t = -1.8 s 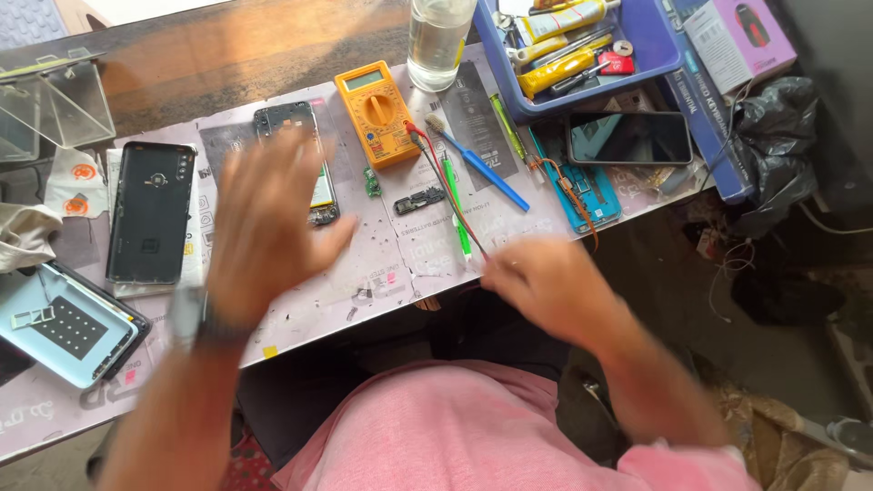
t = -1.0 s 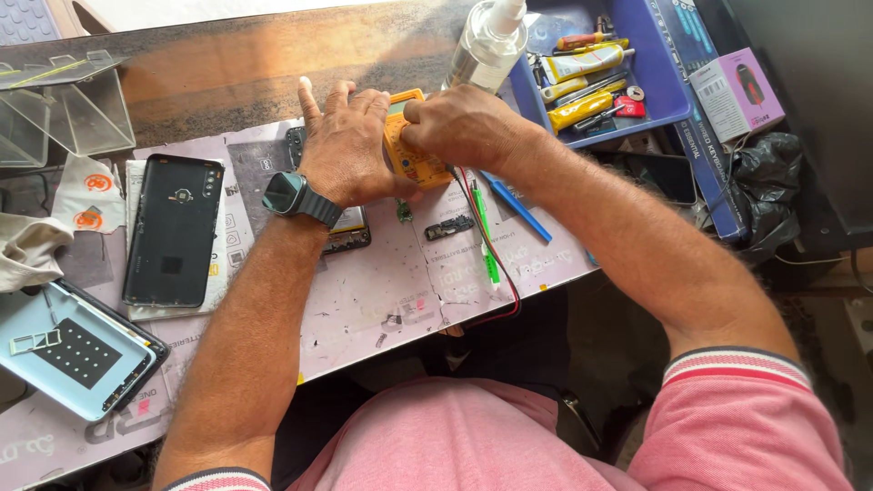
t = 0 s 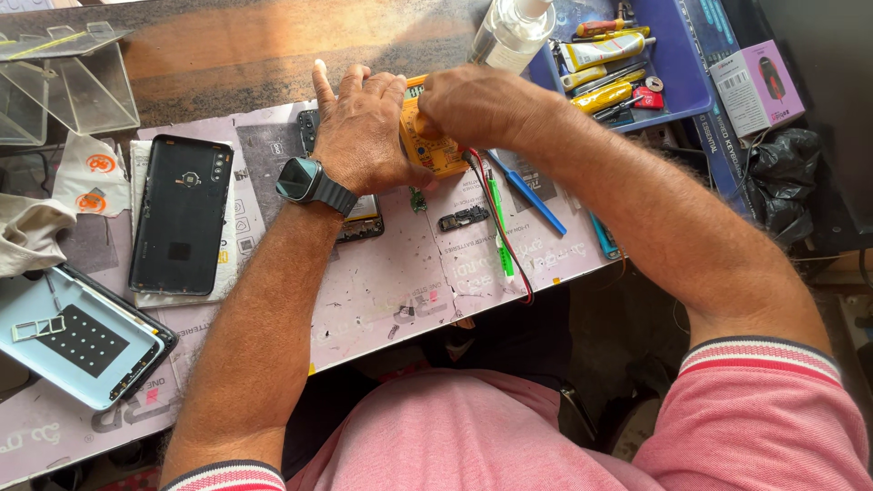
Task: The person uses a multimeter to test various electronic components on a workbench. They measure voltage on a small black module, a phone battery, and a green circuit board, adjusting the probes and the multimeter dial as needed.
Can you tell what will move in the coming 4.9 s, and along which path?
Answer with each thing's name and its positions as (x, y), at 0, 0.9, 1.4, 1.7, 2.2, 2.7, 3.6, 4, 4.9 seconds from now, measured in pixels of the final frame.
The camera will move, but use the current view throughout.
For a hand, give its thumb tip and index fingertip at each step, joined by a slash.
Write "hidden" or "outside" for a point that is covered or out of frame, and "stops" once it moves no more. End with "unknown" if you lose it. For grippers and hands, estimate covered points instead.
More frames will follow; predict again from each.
orange digital multimeter: (430, 130) (418, 130) (418, 131) (419, 130) (421, 133) (419, 137) (440, 147) stops
red test probe with lead: (505, 245) (505, 245) (505, 245) (505, 245) (505, 245) (505, 245) (505, 245) (483, 297) (481, 300)
black test probe with lead: (494, 218) (494, 218) (494, 218) (494, 218) (494, 218) (494, 218) (496, 273) (497, 293) (491, 303)
left hand: (434, 192)/(398, 79) (424, 194)/(389, 48) (427, 195)/(387, 48) (429, 196)/(386, 48) (428, 198)/(388, 51) (427, 201)/(386, 57) (509, 241)/(512, 184) (544, 370)/(562, 334) (555, 376)/(580, 323)
right hand: (447, 129)/(433, 125) (405, 127)/(430, 123) (418, 115)/(434, 116) (413, 126)/(433, 125) (413, 124)/(429, 128) (411, 126)/(428, 132) (519, 337)/(486, 343) (516, 302)/(496, 296) (557, 342)/(552, 330)

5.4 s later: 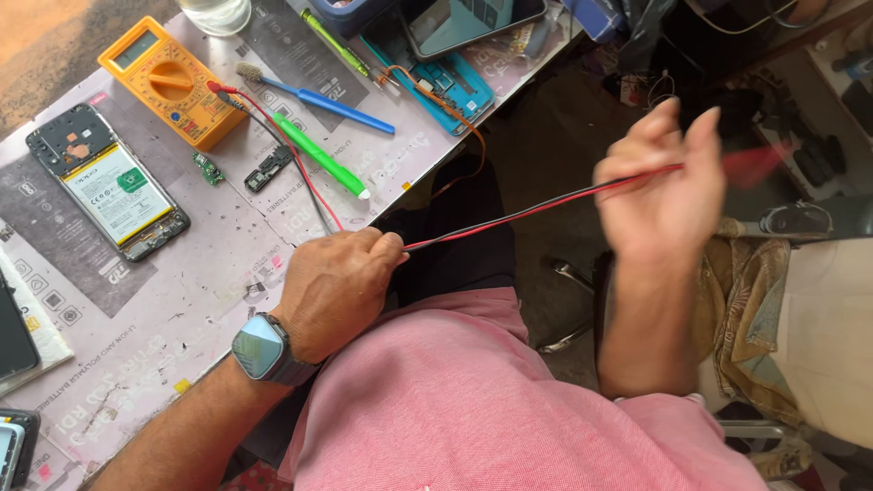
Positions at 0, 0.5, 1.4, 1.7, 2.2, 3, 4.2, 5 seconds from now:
orange digital multimeter: (173, 85) (173, 85) (173, 85) (173, 85) (173, 85) (173, 85) (213, 97) (210, 90)
red test probe with lead: (723, 165) (631, 94) (250, 36) (261, 133) (250, 142) (342, 67) (262, 98) (350, 105)
black test probe with lead: (648, 173) (594, 120) (79, 70) (145, 133) (157, 135) (132, 129) (206, 181) (131, 134)
left hand: (396, 259)/(388, 260) (339, 251)/(309, 201) (96, 84)/(115, 66) (165, 146)/(180, 122) (179, 161)/(194, 130) (163, 155)/(174, 133) (214, 173)/(211, 156) (158, 147)/(166, 132)
right hand: (711, 117)/(673, 124) (614, 109)/(577, 91) (219, 58)/(180, 12) (220, 131)/(203, 105) (228, 133)/(191, 105) (271, 44)/(246, 5) (223, 98)/(241, 84) (227, 85)/(214, 78)

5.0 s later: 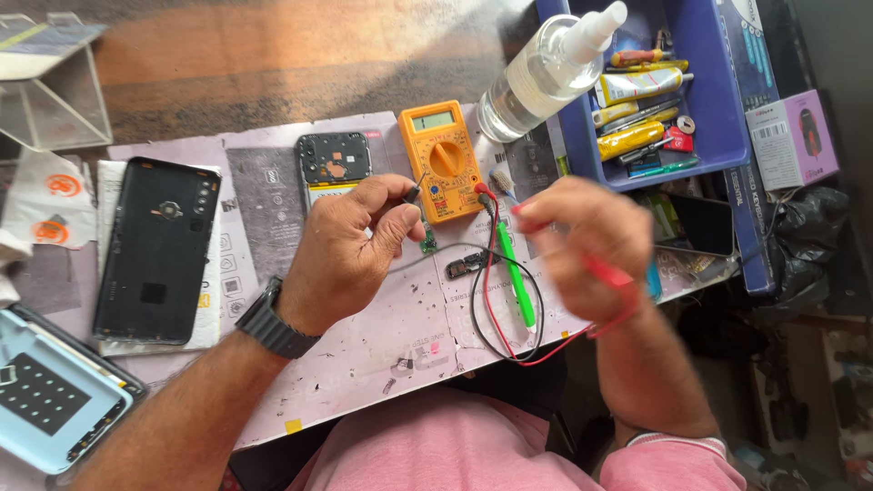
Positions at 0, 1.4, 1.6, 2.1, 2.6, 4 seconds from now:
orange digital multimeter: (445, 161) (445, 161) (445, 161) (445, 161) (445, 161) (496, 170)
red test probe with lead: (580, 252) (492, 254) (488, 249) (481, 245) (513, 210) (508, 188)
black test probe with lead: (409, 196) (412, 214) (414, 216) (413, 216) (389, 183) (390, 179)
left hand: (415, 211)/(420, 196) (415, 227)/(424, 217) (417, 227)/(425, 218) (416, 230)/(428, 220) (389, 196)/(398, 194) (391, 190)/(401, 185)
right hand: (538, 218)/(528, 206) (459, 243)/(477, 233) (459, 240)/(476, 230) (455, 238)/(467, 227) (472, 180)/(482, 172) (454, 176)/(524, 168)

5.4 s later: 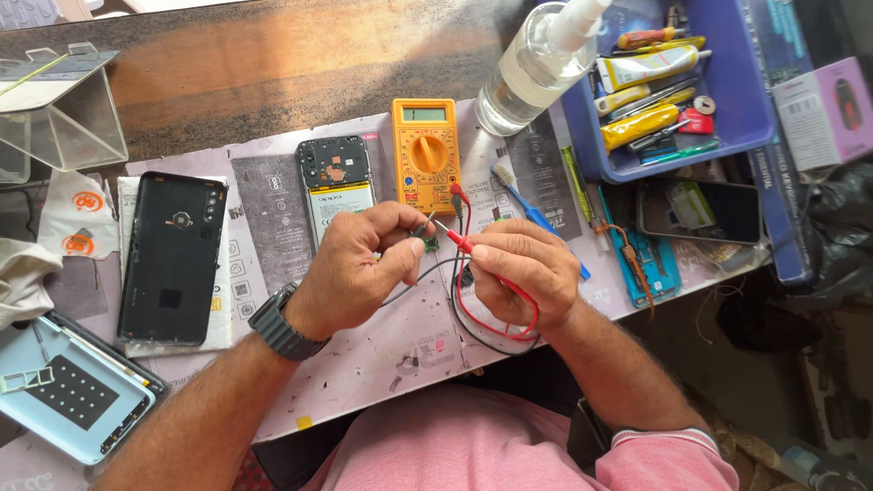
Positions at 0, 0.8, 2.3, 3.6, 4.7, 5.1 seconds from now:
red test probe with lead: (477, 256) (472, 251) (470, 245) (526, 285) (599, 303) (814, 444)
black test probe with lead: (413, 235) (420, 238) (418, 236) (307, 344) (385, 358) (398, 339)
left hand: (417, 247)/(429, 237) (419, 253)/(425, 239) (419, 250)/(425, 233) (200, 357)/(342, 333) (413, 229)/(469, 235) (512, 263)/(512, 261)
right hand: (478, 254)/(480, 248) (469, 251)/(471, 240) (468, 257)/(473, 238) (505, 287)/(533, 284) (561, 297)/(578, 297) (781, 372)/(725, 335)

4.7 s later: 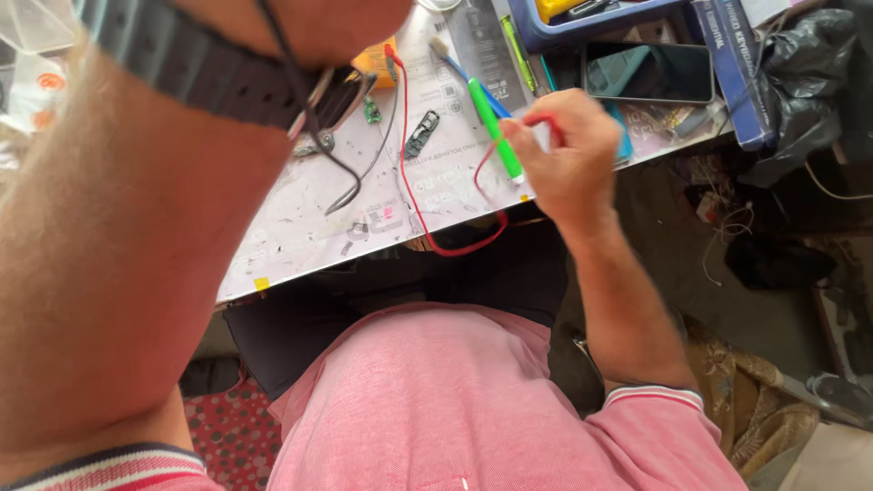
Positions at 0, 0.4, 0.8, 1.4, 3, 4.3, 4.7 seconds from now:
red test probe with lead: (546, 127) (723, 176) (551, 64) (569, 8) hidden hidden hidden
black test probe with lead: (293, 82) (314, 85) (423, 50) (547, 11) hidden hidden hidden
left hand: outside outside/(423, 17) (477, 24)/(467, 34) (359, 46)/(364, 41) unknown
right hand: (508, 121)/(526, 125) (678, 87)/(641, 91) (621, 98)/(632, 91) (361, 242)/(389, 143) (246, 207)/(244, 168) (362, 149)/(346, 116) (323, 148)/(321, 126)

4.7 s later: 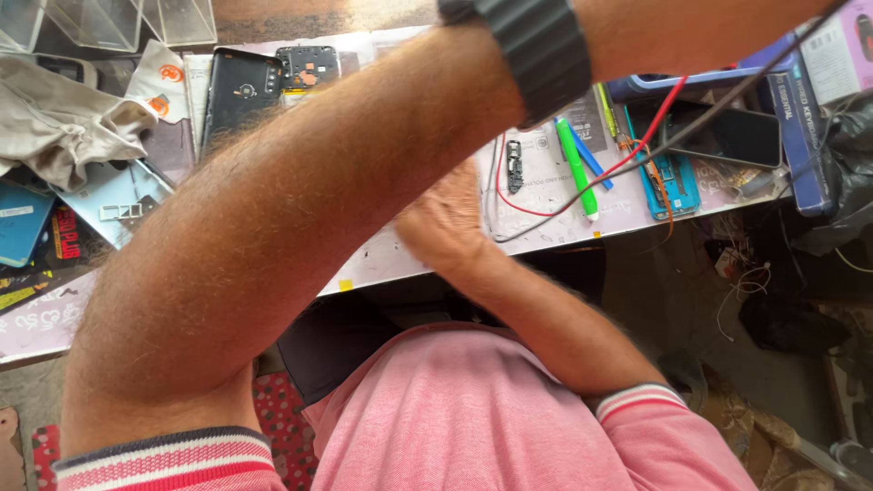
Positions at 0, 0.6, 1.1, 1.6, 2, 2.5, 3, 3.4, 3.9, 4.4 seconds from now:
red test probe with lead: hidden (625, 155) (508, 135) (413, 54) (354, 72) (372, 43) (382, 51) (375, 70) (417, 125) (514, 151)
black test probe with lead: hidden (689, 71) (426, 189) (357, 122) (337, 126) (354, 99) (350, 116) (344, 126) (388, 176) (353, 178)
small black module: (514, 166) (514, 166) (514, 166) (498, 142) (499, 153) (503, 173) (503, 157) (419, 174) stops
right hand: (386, 166)/(385, 145) (574, 422)/(558, 399) (497, 161)/(512, 146) (498, 155)/(506, 156) (505, 165)/(509, 151) (508, 179)/(504, 161) (497, 161)/(498, 150) (424, 151)/(427, 124) (426, 163)/(404, 116) (533, 150)/(532, 140)

